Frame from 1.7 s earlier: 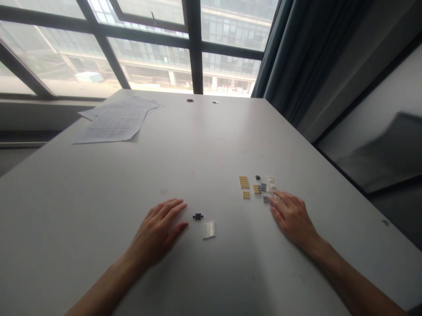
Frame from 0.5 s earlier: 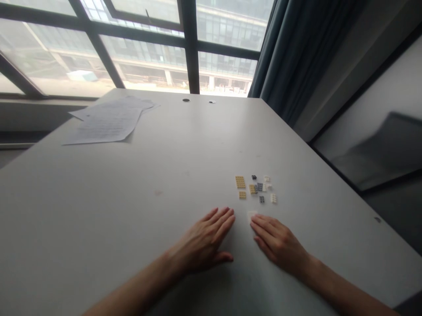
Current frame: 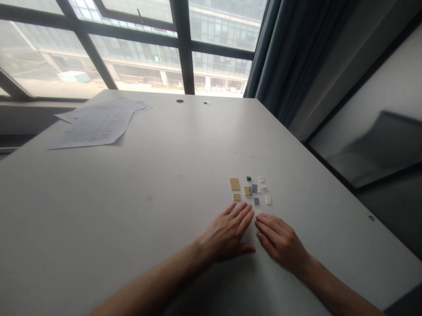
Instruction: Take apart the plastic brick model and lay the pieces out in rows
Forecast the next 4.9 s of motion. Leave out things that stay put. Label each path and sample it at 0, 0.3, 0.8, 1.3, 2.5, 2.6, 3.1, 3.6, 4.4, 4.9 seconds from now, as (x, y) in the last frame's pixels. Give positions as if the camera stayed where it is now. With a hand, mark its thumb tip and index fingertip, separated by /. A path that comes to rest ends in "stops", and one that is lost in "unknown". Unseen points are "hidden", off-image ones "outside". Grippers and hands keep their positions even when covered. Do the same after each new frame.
flat white brick plates: (258, 213) (259, 217) (253, 223) (253, 223) (253, 223) hidden hidden hidden hidden hidden
pile of small plastic bricks: (253, 189) (253, 189) (253, 189) (253, 189) (253, 189) (253, 189) (241, 188) (157, 206) (141, 214) (115, 221)
left hand: (258, 254)/(255, 214) (238, 251)/(239, 207) (104, 253)/(107, 226) outside/(51, 226) (179, 248)/(171, 258) (196, 241)/(193, 239) (238, 211)/(233, 173) (165, 222)/(155, 192) (147, 223)/(151, 203) (117, 244)/(105, 211)
right hand: (262, 234)/(253, 223) (265, 234)/(256, 224) (259, 238)/(252, 234) (257, 277)/(243, 193) (215, 250)/(213, 237) (227, 238)/(228, 214) (235, 201)/(237, 176) (157, 207)/(153, 191) (141, 233)/(152, 193) (131, 225)/(142, 188)

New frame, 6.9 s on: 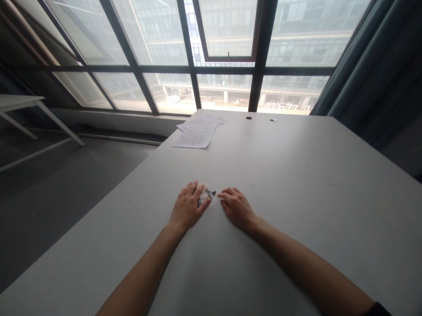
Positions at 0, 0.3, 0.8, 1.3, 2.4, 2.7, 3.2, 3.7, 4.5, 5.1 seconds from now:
pile of small plastic bricks: (205, 195) (206, 195) (206, 195) (206, 195) (204, 194) (223, 191) (260, 196) (258, 190) (260, 188) (262, 189)
left hand: (209, 200)/(205, 185) (203, 196)/(199, 182) (223, 238)/(207, 187) (251, 294)/(262, 239) (204, 192)/(197, 178) (226, 197)/(225, 183) (256, 189)/(255, 179) (250, 198)/(252, 185) (247, 195)/(248, 183) (251, 188)/(250, 174)
right hand: (223, 201)/(217, 198) (263, 215)/(258, 210) (402, 260)/(358, 204) outside/(282, 243) (289, 276)/(279, 254) (285, 269)/(275, 243) (251, 215)/(262, 188) (254, 203)/(258, 183) (257, 201)/(263, 178) (252, 211)/(262, 183)

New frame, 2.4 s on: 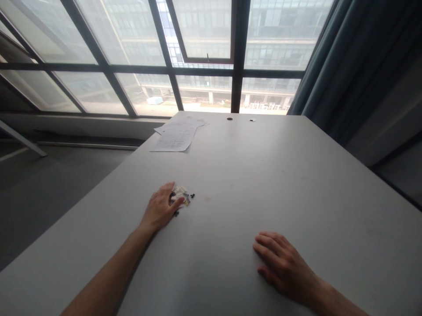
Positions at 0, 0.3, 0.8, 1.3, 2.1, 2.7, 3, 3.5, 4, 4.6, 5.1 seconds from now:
pile of small plastic bricks: (181, 198) (199, 193) (234, 195) (232, 190) (234, 188) (235, 189) (236, 188) (235, 185) (235, 182) (237, 181) (235, 184)
left hand: (181, 196)/(174, 183) (204, 199)/(204, 186) (232, 189)/(232, 179) (227, 198)/(230, 185) (225, 195)/(226, 183) (229, 188)/(228, 175) (235, 187)/(236, 177) (223, 187)/(225, 180) (224, 187)/(225, 187) (228, 184)/(231, 182) (220, 185)/(220, 184)
right hand: (260, 268)/(253, 248) (257, 261)/(249, 239) (228, 215)/(240, 187) (232, 202)/(236, 182) (234, 200)/(241, 177) (229, 210)/(240, 182) (227, 200)/(237, 180) (237, 198)/(239, 180) (234, 203)/(228, 196) (236, 199)/(234, 194) (237, 198)/(236, 193)

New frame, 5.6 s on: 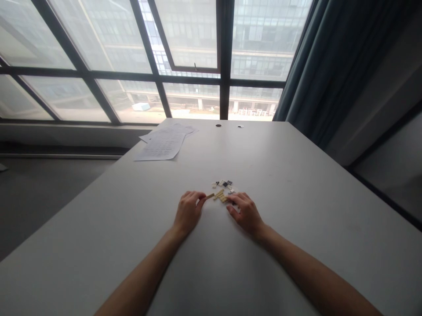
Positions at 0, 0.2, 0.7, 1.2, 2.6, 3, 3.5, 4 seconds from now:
wide tan studded plate: (210, 197) (221, 214) (216, 222) (227, 221) (205, 222) stops
narrow tan studded strip: hidden hidden (217, 195) (217, 195) (217, 195) (216, 196) (215, 201) (217, 218)
left hand: (206, 199)/(207, 200) (216, 212)/(217, 214) (212, 209)/(215, 212) (225, 226)/(219, 227) (205, 230)/(206, 213) (204, 229)/(206, 213) (208, 222)/(207, 207) (211, 223)/(214, 219)
right hand: (228, 207)/(225, 199) (225, 213)/(224, 210) (219, 229)/(220, 233) (230, 211)/(230, 217) (214, 201)/(219, 193) (215, 198)/(219, 192) (216, 206)/(217, 200) (224, 213)/(220, 215)

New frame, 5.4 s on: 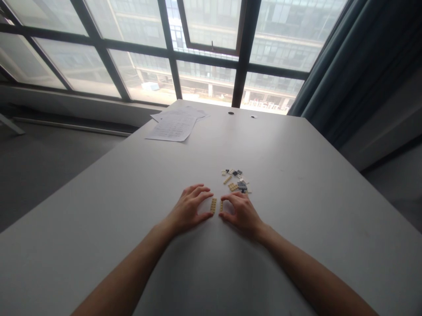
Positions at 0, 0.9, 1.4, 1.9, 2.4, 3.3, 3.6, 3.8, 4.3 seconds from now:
narrow tan studded strip: (228, 180) (228, 180) (228, 180) (228, 180) (228, 180) (236, 203) (233, 202) (232, 204) (232, 206)
left hand: (211, 212)/(214, 195) (212, 213)/(215, 199) (212, 213)/(215, 199) (214, 197)/(215, 189) (226, 178)/(225, 182) (231, 205)/(232, 205) (235, 210)/(230, 210) (238, 215)/(234, 200) (237, 214)/(234, 198)
right hand: (222, 214)/(221, 200) (216, 214)/(217, 199) (216, 214)/(216, 199) (240, 215)/(238, 201) (243, 213)/(241, 205) (237, 204)/(234, 206) (235, 203)/(233, 209) (235, 205)/(234, 212) (235, 208)/(230, 215)

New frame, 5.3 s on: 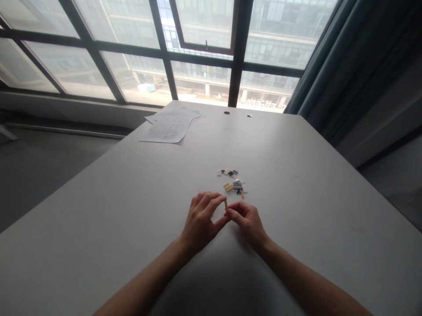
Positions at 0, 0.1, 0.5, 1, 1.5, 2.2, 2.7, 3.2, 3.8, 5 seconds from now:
narrow tan studded strip: (226, 205) (226, 205) (227, 203) (227, 203) (228, 205) (224, 211) (219, 205) (216, 208) stops
left hand: (229, 212)/(227, 199) (228, 213)/(227, 200) (229, 214)/(227, 198) (228, 213)/(227, 198) (228, 213)/(231, 198) (225, 208)/(221, 204) (205, 217)/(207, 194) (207, 217)/(209, 200) (206, 216)/(210, 200) (207, 213)/(208, 197)
right hand: (227, 211)/(227, 212) (227, 211)/(225, 212) (229, 209)/(227, 213) (228, 212)/(229, 195) (228, 211)/(230, 198) (225, 220)/(224, 203) (219, 215)/(218, 198) (216, 216)/(216, 199) (213, 216)/(215, 201) (231, 192)/(231, 187)

